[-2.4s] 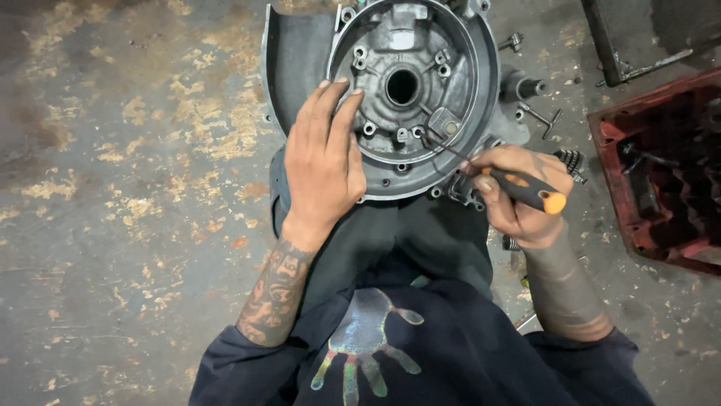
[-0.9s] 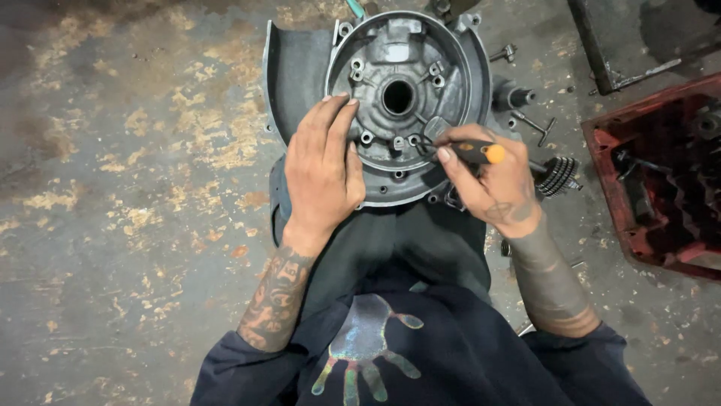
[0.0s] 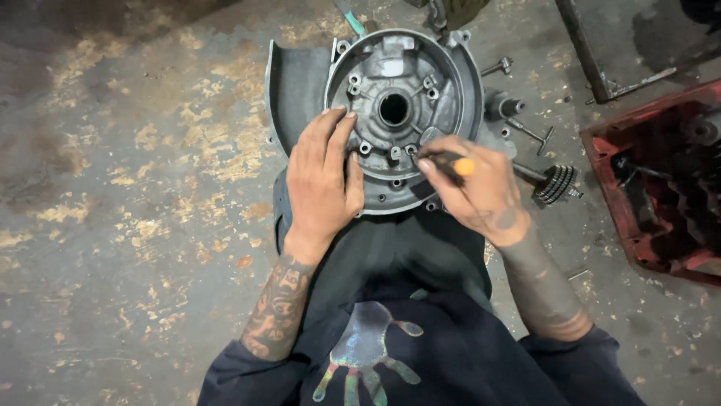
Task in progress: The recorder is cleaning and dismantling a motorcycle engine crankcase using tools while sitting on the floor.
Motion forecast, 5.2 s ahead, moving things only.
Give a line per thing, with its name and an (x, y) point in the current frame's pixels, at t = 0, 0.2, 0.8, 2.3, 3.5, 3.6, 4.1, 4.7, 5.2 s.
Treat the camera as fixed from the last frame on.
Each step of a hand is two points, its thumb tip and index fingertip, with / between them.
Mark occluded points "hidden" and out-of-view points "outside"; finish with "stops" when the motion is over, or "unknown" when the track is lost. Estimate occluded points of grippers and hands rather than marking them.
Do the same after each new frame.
screwdriver with black and orange handle: (439, 161) (439, 160) (442, 158) (575, 112) (527, 111) (520, 95) (511, 49) (521, 122) (498, 132)
right hand: (425, 164)/(422, 154) (427, 161)/(425, 154) (428, 162)/(424, 153) (573, 110)/(577, 93) (519, 111)/(525, 101) (496, 90)/(513, 83) (477, 43)/(498, 36) (510, 114)/(512, 107) (478, 128)/(480, 129)

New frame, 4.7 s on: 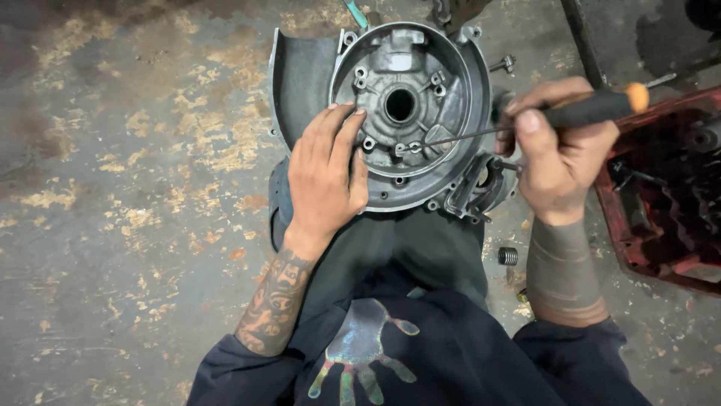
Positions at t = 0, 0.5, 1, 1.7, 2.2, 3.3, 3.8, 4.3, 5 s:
screwdriver with black and orange handle: (535, 121) (511, 131) (467, 152) (513, 103) (438, 104) (525, 141) (565, 171) (569, 157) (588, 133)
left hand: (363, 152)/(360, 110) (356, 152)/(360, 111) (357, 152)/(361, 113) (356, 153)/(357, 109) (359, 157)/(359, 114) (368, 156)/(367, 118) (396, 166)/(399, 129) (421, 175)/(427, 145) (420, 177)/(434, 143)
right hand: (525, 112)/(526, 105) (491, 125)/(492, 126) (422, 158)/(453, 147) (493, 103)/(507, 82) (405, 111)/(425, 89) (502, 143)/(500, 128) (564, 171)/(568, 161) (568, 152)/(572, 149) (598, 121)/(595, 122)

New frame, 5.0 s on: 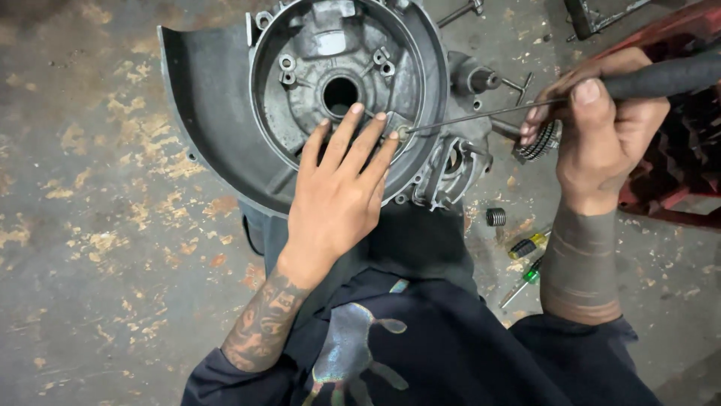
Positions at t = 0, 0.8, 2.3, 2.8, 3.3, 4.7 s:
grey metal engine crankcase half: (332, 108) (328, 110) (350, 115) (350, 115) (350, 115) (359, 112)
screwdriver with black and orange handle: (575, 98) (562, 80) hidden (488, 174) (492, 185) hidden
left hand: (384, 172)/(393, 130) (374, 179)/(399, 135) (359, 189)/(366, 155) (529, 232)/(554, 201) (502, 253)/(542, 216) (280, 161)/(222, 103)
right hand: (586, 83)/(582, 81) (578, 63)/(564, 67) outside/(698, 170) (488, 176)/(489, 168) (477, 195)/(480, 184) (450, 85)/(464, 35)

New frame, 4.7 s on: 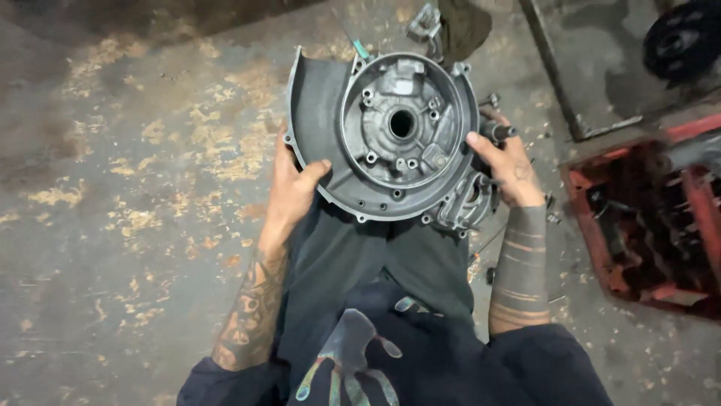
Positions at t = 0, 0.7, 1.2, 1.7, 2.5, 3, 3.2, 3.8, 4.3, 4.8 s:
grey metal engine crankcase half: (394, 141) (336, 130) (310, 165) (327, 174) (315, 180) (323, 187) (324, 203) (304, 196) (311, 188) (316, 203)
long wooden-handled wire brush: (452, 218) (452, 218) (452, 218) (452, 218) (452, 218) (452, 218) (452, 218) (452, 218) (452, 218) (465, 240)
left hand: (327, 166)/(298, 117) (232, 174)/(196, 142) (252, 181)/(246, 147) (275, 180)/(273, 148) (261, 188)/(257, 159) (270, 203)/(277, 174) (282, 210)/(294, 182) (261, 190)/(247, 156) (269, 185)/(269, 173) (262, 185)/(263, 183)
right hand: (464, 137)/(478, 108) (433, 158)/(502, 71) (368, 181)/(381, 163) (363, 192)/(379, 169) (367, 192)/(373, 188) (374, 196)/(373, 187) (382, 195)/(370, 200) (353, 217)/(344, 226) (355, 229)/(355, 227) (471, 273)/(476, 274)

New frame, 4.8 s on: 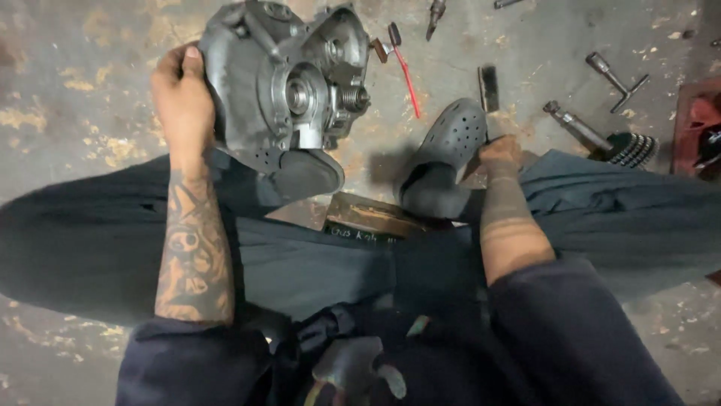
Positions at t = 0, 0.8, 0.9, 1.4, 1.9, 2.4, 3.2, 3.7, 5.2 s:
grey metal engine crankcase half: (284, 81) (289, 82) (281, 77) (233, 34) (239, 52) (248, 60) (242, 68) (248, 75) (251, 91)
long wooden-handled wire brush: (492, 113) (425, 26) (412, 29) (319, 58) (243, 78) (256, 62) (238, 86) (263, 110) (266, 166)
left hand: (192, 56)/(197, 47) (234, 54)/(237, 60) (234, 48)/(238, 52) (162, 20)/(186, 32) (178, 60)/(187, 65) (182, 72)/(197, 61) (177, 77)/(201, 68) (175, 80)/(203, 64) (192, 87)/(210, 78)
right hand: (489, 151)/(495, 151) (442, 57)/(434, 73) (432, 68)/(426, 75) (340, 122)/(351, 88) (290, 124)/(285, 96) (308, 114)/(297, 77) (287, 144)/(280, 110) (295, 168)/(292, 127) (299, 219)/(293, 174)

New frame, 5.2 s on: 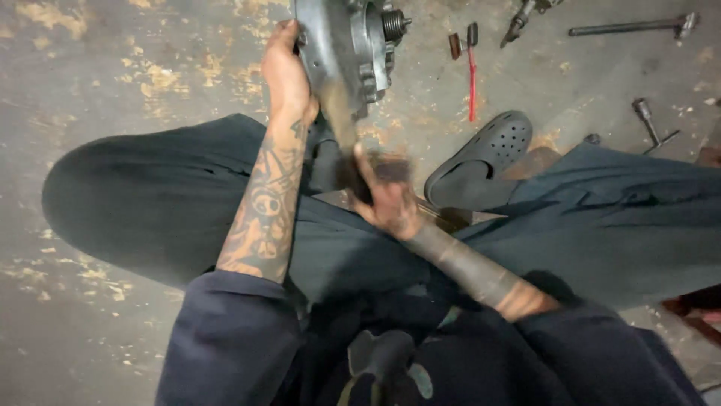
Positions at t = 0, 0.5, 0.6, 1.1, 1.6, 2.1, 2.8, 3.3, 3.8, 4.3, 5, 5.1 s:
grey metal engine crankcase half: (345, 51) (341, 58) (341, 45) (343, 34) (340, 22) outside outside outside outside outside outside outside
long wooden-handled wire brush: (345, 135) (366, 90) (370, 109) (370, 81) outside outside outside outside outside outside outside outside
left hand: (287, 29)/(305, 25) (285, 31)/(301, 19) (278, 25)/(287, 9) (298, 9)/(303, 8) (324, 18)/outside (326, 10)/outside (315, 7)/outside (336, 17)/outside (355, 12)/outside (355, 14)/outside (352, 32)/outside (359, 34)/outside
right hand: (352, 195)/(363, 149) (357, 156)/(380, 103) (370, 166)/(384, 111) (367, 147)/(386, 98) (368, 49)/(385, 18) (364, 28)/outside outside outside outside (416, 18)/outside (418, 45)/outside (421, 31)/outside

